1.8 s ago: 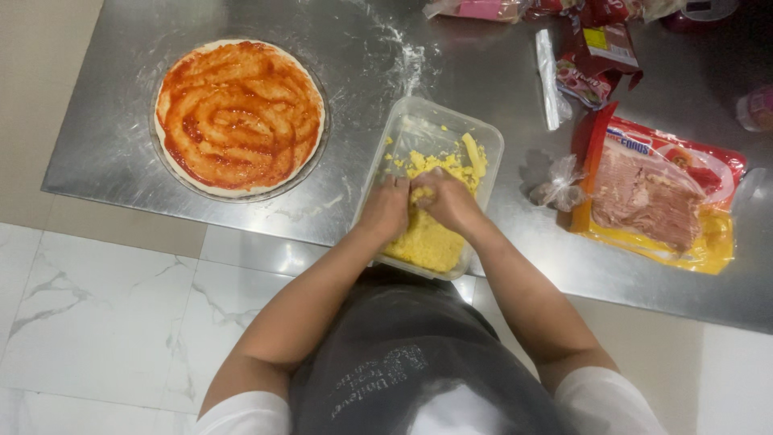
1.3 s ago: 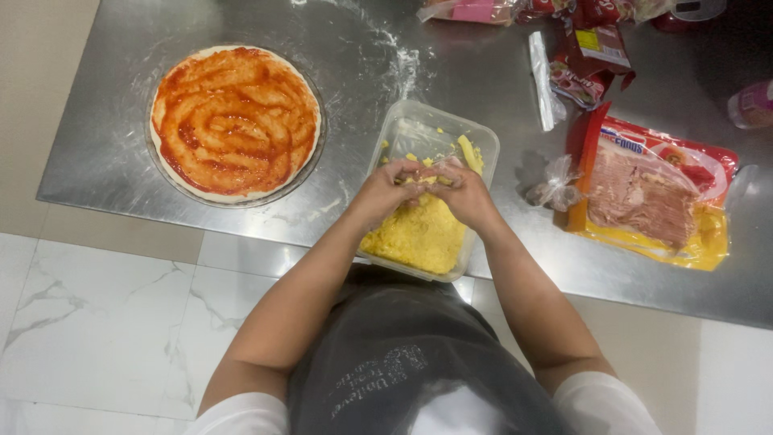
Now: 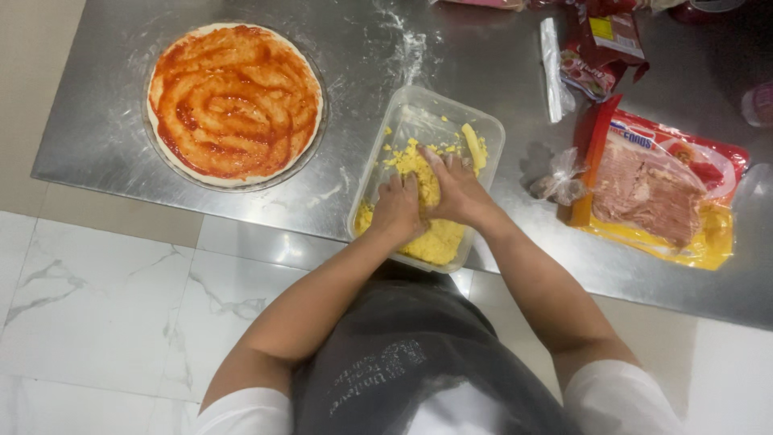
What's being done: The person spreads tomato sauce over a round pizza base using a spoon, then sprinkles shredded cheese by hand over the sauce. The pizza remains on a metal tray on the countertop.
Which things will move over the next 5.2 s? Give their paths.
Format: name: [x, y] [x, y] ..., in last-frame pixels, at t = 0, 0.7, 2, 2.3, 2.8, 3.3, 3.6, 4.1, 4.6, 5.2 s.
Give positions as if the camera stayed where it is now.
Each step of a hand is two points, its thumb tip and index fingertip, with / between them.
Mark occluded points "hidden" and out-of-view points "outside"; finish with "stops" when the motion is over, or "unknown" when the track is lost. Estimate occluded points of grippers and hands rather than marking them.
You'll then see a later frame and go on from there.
shredded yellow cheese: [425, 205] [425, 205] [425, 204] [429, 189] [431, 181] [430, 176] [431, 173] [423, 189] [428, 190] [431, 194]
left hand: [426, 217]/[412, 174] [414, 220]/[421, 162] [421, 201]/[419, 152] [421, 167]/[424, 141] [415, 156]/[429, 139] [422, 178]/[418, 141] [423, 163]/[423, 137] [412, 158]/[428, 131] [404, 181]/[410, 158] [418, 219]/[421, 177]
right hand: [428, 216]/[421, 147] [432, 223]/[422, 154] [427, 200]/[426, 145] [445, 161]/[442, 136] [444, 159]/[445, 134] [427, 175]/[434, 145] [439, 153]/[444, 131] [423, 195]/[419, 162] [440, 169]/[441, 144] [452, 192]/[439, 156]

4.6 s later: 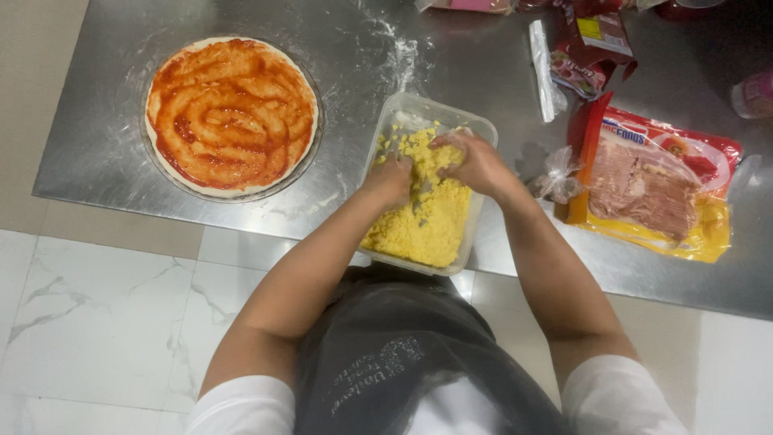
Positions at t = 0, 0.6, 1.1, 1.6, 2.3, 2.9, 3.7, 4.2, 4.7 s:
left hand: [401, 185]/[406, 163] [417, 223]/[418, 181] [406, 215]/[418, 196] [403, 224]/[415, 187] [413, 176]/[418, 159] [408, 197]/[414, 182] [403, 169]/[401, 153] [400, 158]/[412, 137] [412, 148]/[403, 100]
right hand: [436, 172]/[436, 147] [449, 195]/[435, 160] [444, 212]/[428, 183] [450, 225]/[423, 190] [432, 162]/[435, 140] [438, 192]/[423, 173] [428, 153]/[426, 131] [428, 145]/[423, 132] [413, 157]/[410, 142]

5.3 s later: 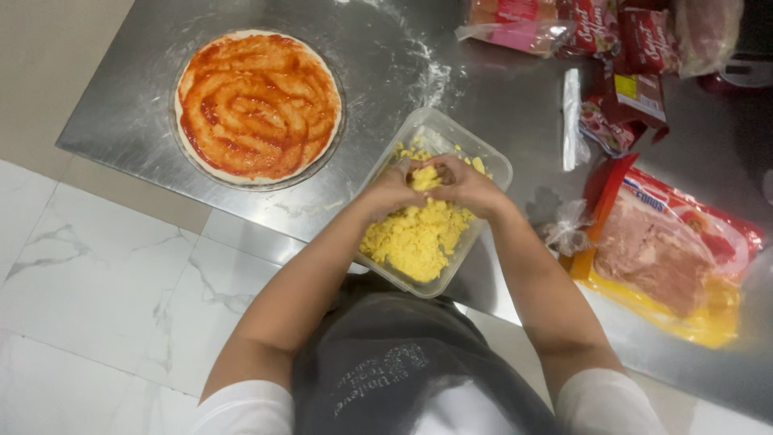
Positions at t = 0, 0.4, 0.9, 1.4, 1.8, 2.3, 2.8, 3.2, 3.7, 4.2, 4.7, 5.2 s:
shredded yellow cheese: [424, 199] [431, 212] [450, 187] [292, 58] [289, 63] [309, 78] [289, 76] [277, 72] [263, 66] [425, 212] stops
left hand: [426, 204]/[420, 163] [430, 208]/[423, 160] [446, 192]/[454, 165] [292, 78]/[299, 57] [282, 58]/[279, 52] [290, 61]/[301, 52] [248, 69]/[262, 61] [231, 83]/[245, 60] [245, 137]/[258, 119] [252, 132]/[267, 118] [246, 135]/[257, 120] [251, 139]/[265, 119]
right hand: [427, 195]/[426, 163] [434, 174]/[436, 164] [465, 157]/[453, 157] [292, 58]/[295, 49] [308, 65]/[307, 57] [338, 66]/[338, 51] [342, 85]/[340, 76] [348, 105]/[348, 104] [317, 137]/[309, 142] [342, 166]/[347, 160] [341, 152]/[338, 152] [349, 177]/[354, 175]

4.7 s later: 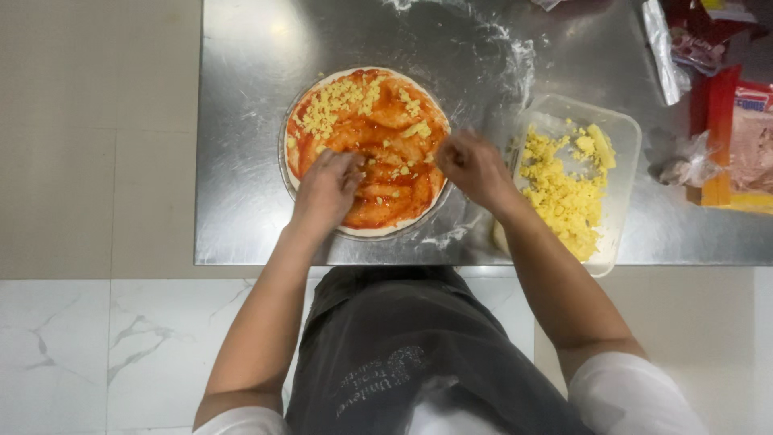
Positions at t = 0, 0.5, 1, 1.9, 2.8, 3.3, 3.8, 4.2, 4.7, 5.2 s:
shredded yellow cheese: [563, 193] [563, 193] [550, 195] [551, 198] [552, 177] [555, 176] [539, 182] [530, 188] [535, 183] [546, 172]
left hand: [358, 180]/[362, 161] [363, 182]/[371, 157] [391, 182]/[406, 154] [539, 170]/[540, 165] [540, 155]/[538, 145] [538, 151]/[547, 135] [520, 166]/[521, 154] [504, 185]/[501, 177] [518, 173]/[519, 162] [534, 162]/[534, 143]
right hand: [444, 161]/[440, 162] [454, 182]/[453, 178] [524, 154]/[531, 133] [562, 174]/[563, 161] [555, 156]/[560, 142] [564, 153]/[560, 141] [536, 173]/[533, 153] [534, 183]/[524, 169] [541, 175]/[540, 161] [550, 165]/[554, 147]

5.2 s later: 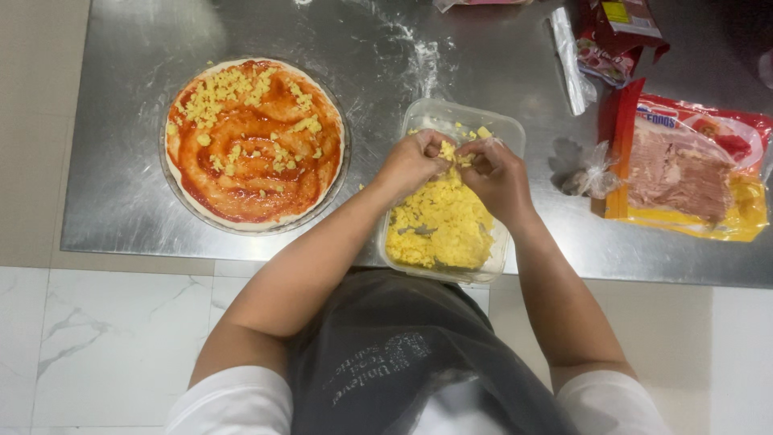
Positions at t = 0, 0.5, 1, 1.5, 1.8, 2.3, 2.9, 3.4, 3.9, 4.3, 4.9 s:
shredded yellow cheese: [449, 175] [447, 186] [454, 174] [344, 150] [266, 155] [267, 137] [288, 120] [310, 129] [300, 156] [293, 189] [250, 171]
left hand: [446, 166]/[449, 147] [429, 209]/[428, 180] [457, 191]/[456, 157] [367, 164]/[351, 132] [258, 173]/[256, 149] [222, 148]/[221, 130] [266, 137]/[272, 121] [274, 140]/[288, 116] [274, 166]/[281, 162] [270, 198]/[282, 188] [231, 176]/[230, 163]
right hand: [457, 169]/[460, 151] [446, 212]/[439, 157] [465, 168]/[449, 154] [358, 136]/[353, 132] [262, 161]/[265, 145] [298, 122]/[291, 110] [316, 108]/[318, 91] [335, 129]/[335, 119] [328, 176]/[323, 166] [303, 210]/[298, 197] [263, 182]/[247, 170]

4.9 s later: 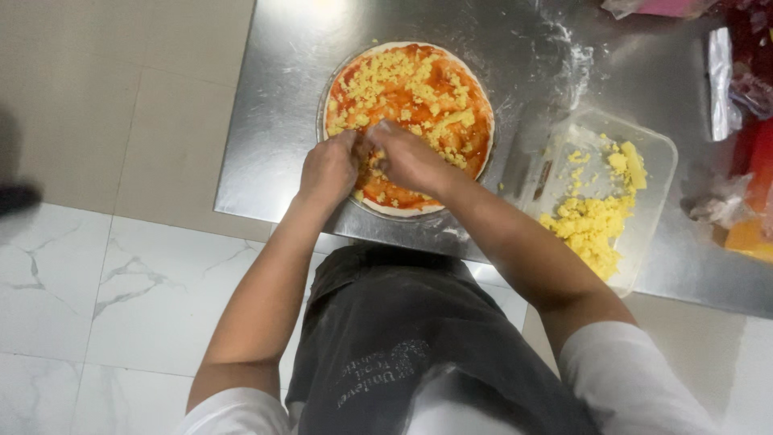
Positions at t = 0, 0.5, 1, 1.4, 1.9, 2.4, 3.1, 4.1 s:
shredded yellow cheese: [374, 151] [398, 115] [421, 107] [409, 122] [421, 119] [432, 130] [575, 218] [463, 159]
left hand: [356, 154]/[355, 140] [375, 128]/[388, 100] [395, 123]/[403, 109] [357, 198]/[352, 171] [378, 185]/[386, 170] [403, 174]/[414, 159] [434, 182]/[446, 170] [453, 171]/[449, 154]
right hand: [385, 164]/[372, 150] [402, 100]/[397, 86] [452, 74]/[439, 67] [447, 95]/[446, 82] [455, 105]/[449, 101] [469, 133]/[460, 133] [557, 209]/[556, 188] [460, 174]/[463, 146]

